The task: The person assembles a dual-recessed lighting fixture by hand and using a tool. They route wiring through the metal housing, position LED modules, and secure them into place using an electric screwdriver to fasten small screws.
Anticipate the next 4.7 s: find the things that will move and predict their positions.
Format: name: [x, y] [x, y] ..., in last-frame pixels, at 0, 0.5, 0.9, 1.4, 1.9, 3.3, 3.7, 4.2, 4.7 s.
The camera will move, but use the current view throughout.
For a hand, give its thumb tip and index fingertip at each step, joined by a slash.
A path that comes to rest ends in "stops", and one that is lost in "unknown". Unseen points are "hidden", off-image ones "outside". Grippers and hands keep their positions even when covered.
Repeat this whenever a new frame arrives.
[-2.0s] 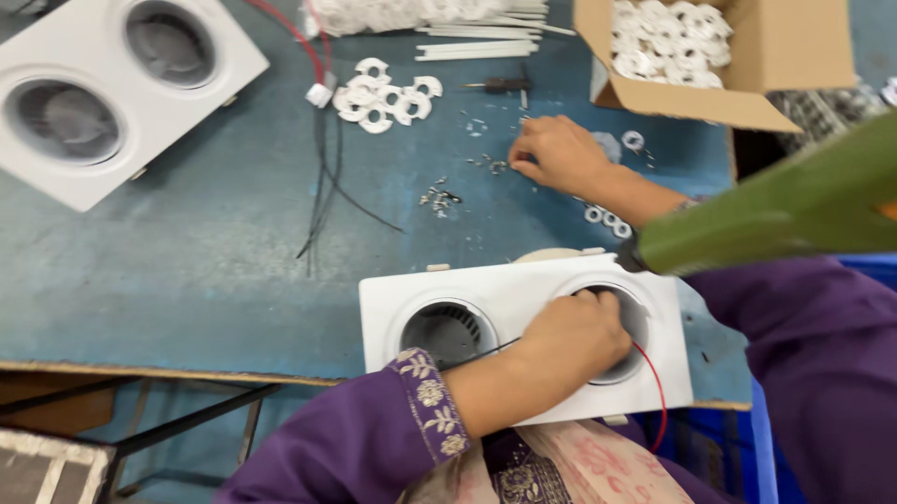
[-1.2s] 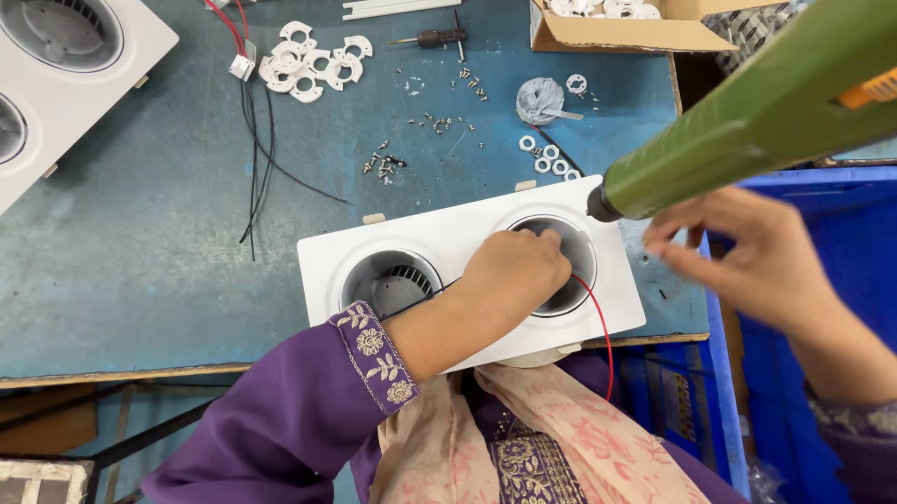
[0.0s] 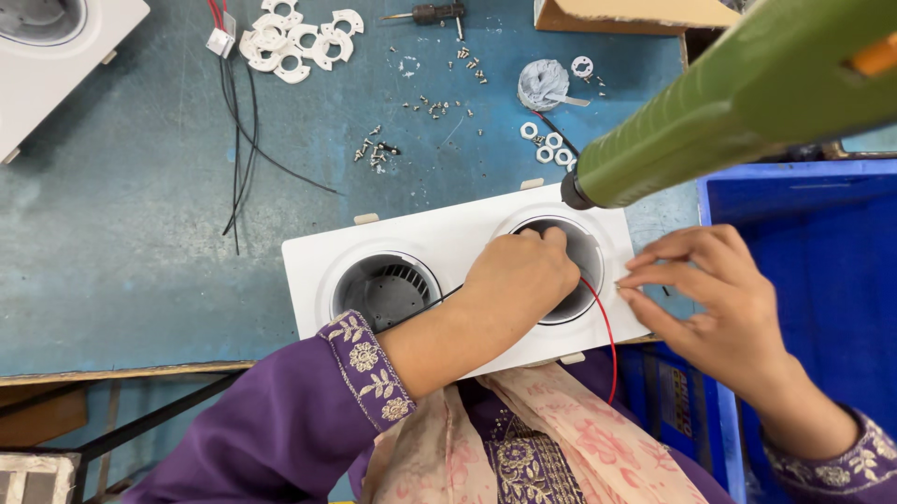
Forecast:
green electric screwdriver: [750, 101] [750, 101] [750, 101] [750, 101] [750, 101] [750, 101] [846, 220] [778, 221] [774, 223]
white dual-recessed light housing: [465, 283] [463, 272] [466, 269] [464, 265] [471, 265] stops
small metal screw: [618, 286] [588, 279] [565, 275] hidden hidden hidden hidden hidden hidden
left hand: [533, 282]/[538, 273] [541, 267]/[544, 254] [517, 383]/[529, 287] [519, 371]/[522, 287] [520, 363]/[517, 291] [526, 349]/[516, 288] [521, 351]/[525, 288] stops
right hand: [628, 292]/[632, 277] [582, 289]/[585, 275] [579, 287]/[578, 277] [570, 286]/[569, 276] [556, 281]/[563, 268] [799, 269]/[826, 204] outside/[877, 81] [780, 294]/[731, 170] [761, 297]/[742, 177]

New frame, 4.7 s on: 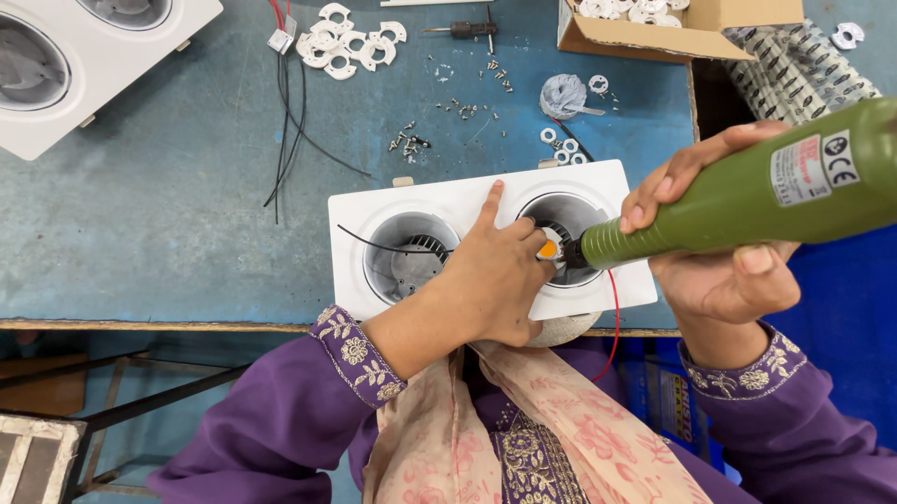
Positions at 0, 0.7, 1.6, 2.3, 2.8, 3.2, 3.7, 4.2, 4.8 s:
green electric screwdriver: [757, 189] [733, 174] [710, 170] [719, 168] [725, 168] [729, 170] [750, 174] [748, 176] [737, 186]
right hand: [746, 250]/[732, 157] [739, 229]/[678, 141] [713, 224]/[651, 144] [721, 225]/[661, 144] [724, 231]/[665, 148] [728, 232]/[670, 147] [749, 233]/[687, 141] [751, 236]/[690, 149] [747, 239]/[679, 158]

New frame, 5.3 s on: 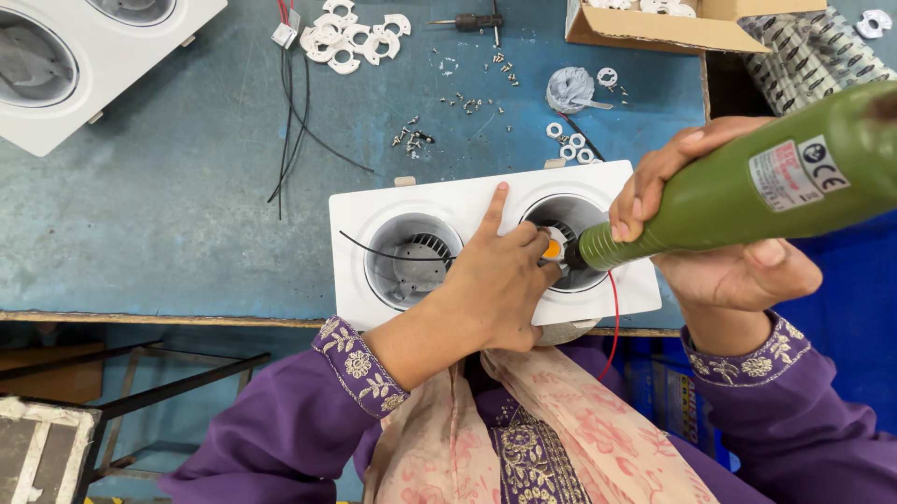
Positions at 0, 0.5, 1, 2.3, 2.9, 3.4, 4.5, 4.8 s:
green electric screwdriver: [754, 182] [754, 186] [759, 175] [769, 58] stops
small metal screw: hidden hidden hidden hidden hidden hidden [604, 262] [627, 277]
right hand: [761, 244]/[689, 153] [754, 249]/[685, 158] [760, 242]/[694, 150] [720, 187]/[727, 129] [581, 258]/[591, 262] [575, 260]/[584, 252] [611, 274]/[613, 260] [627, 283]/[630, 273]

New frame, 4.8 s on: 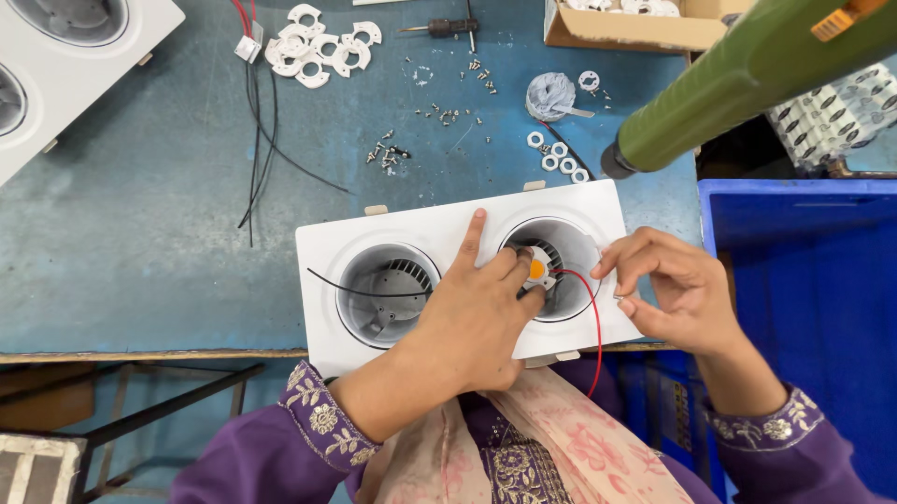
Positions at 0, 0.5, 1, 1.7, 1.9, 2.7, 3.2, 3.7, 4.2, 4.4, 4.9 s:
green electric screwdriver: [757, 73] [757, 73] [757, 73] [757, 73] [757, 73] [757, 73] [757, 73] [757, 73] [755, 208] [745, 208] [740, 208]
small metal screw: [619, 298] [607, 306] [605, 299] [548, 281] hidden hidden hidden hidden hidden hidden hidden
left hand: [509, 358]/[530, 294] [505, 363]/[529, 295] [507, 361]/[529, 294] [511, 352]/[524, 303] [509, 354]/[519, 309] [514, 355]/[522, 304] [511, 352]/[526, 302] [510, 352]/[531, 294] stops
right hand: [619, 304]/[622, 294] [607, 312]/[610, 300] [604, 307]/[610, 296] [562, 289]/[569, 278] [558, 277]/[561, 266] [565, 275]/[566, 268] [565, 272]/[561, 266] [831, 287]/[847, 182] [753, 276]/[697, 179] [726, 268]/[680, 184] [686, 259]/[663, 195]

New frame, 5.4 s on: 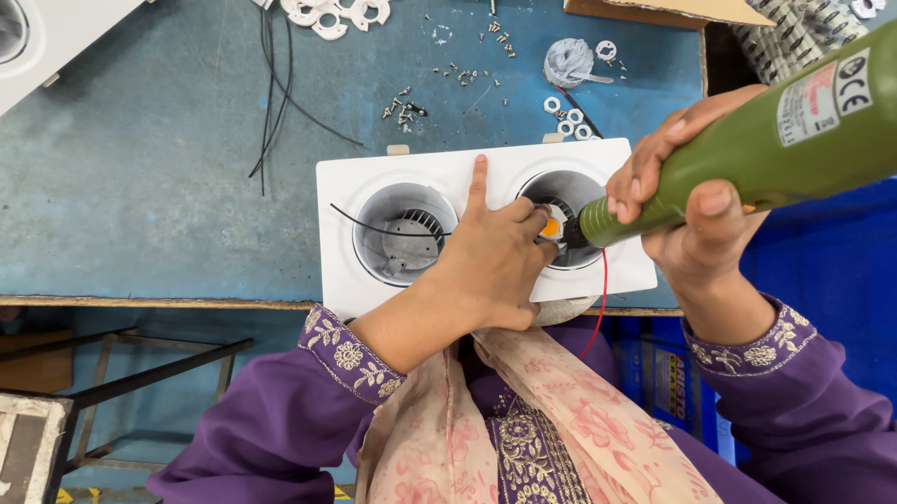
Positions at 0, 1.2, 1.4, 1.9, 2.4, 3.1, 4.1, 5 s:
green electric screwdriver: [757, 147] [758, 211] [760, 206] [790, 151] [795, 123] [798, 153] [807, 206] [803, 266]
white dual-recessed light housing: [485, 228] [488, 234] [485, 232] [484, 235] [481, 237] [484, 246] stops
LED module with red and black wires: [551, 225] [553, 230] [551, 228] [548, 232] [543, 235] [544, 244] stops
left hand: [521, 302]/[542, 257] [526, 315]/[541, 257] [525, 314]/[539, 259] [522, 311]/[536, 259] [521, 312]/[539, 260] [515, 304]/[524, 258] [558, 314]/[567, 218] [484, 110]/[491, 102]
right hand: [713, 190]/[685, 142] [720, 255]/[691, 178] [728, 255]/[688, 183] [893, 177]/[821, 79] [862, 131]/[857, 39] [876, 152]/[842, 106] outside/[838, 198] [883, 269]/[836, 271]

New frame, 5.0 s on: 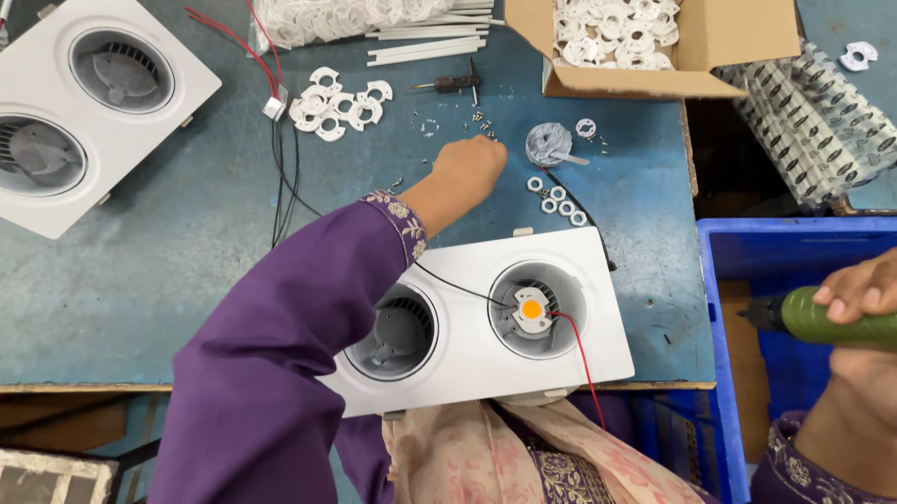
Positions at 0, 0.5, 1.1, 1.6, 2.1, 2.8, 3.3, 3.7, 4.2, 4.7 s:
green electric screwdriver: [838, 316] [837, 322] [829, 317] [868, 315] [748, 180] [644, 189] [646, 192] [652, 199] [667, 204] [661, 202]
left hand: [483, 172]/[489, 164] [486, 188]/[484, 182] [522, 301]/[523, 299] [514, 308]/[514, 302] [537, 393]/[530, 330] [522, 359]/[524, 337] [522, 358]/[522, 335] [523, 357]/[525, 322] [525, 370]/[524, 320] [520, 356]/[523, 321]
right hand: outside/[868, 329] outside/[857, 327] outside/[811, 288] outside/[827, 284] [888, 226]/[670, 165] [685, 266]/[558, 220] [688, 271]/[564, 222] [693, 278]/[570, 224] [705, 283]/[576, 222] [701, 283]/[574, 217]

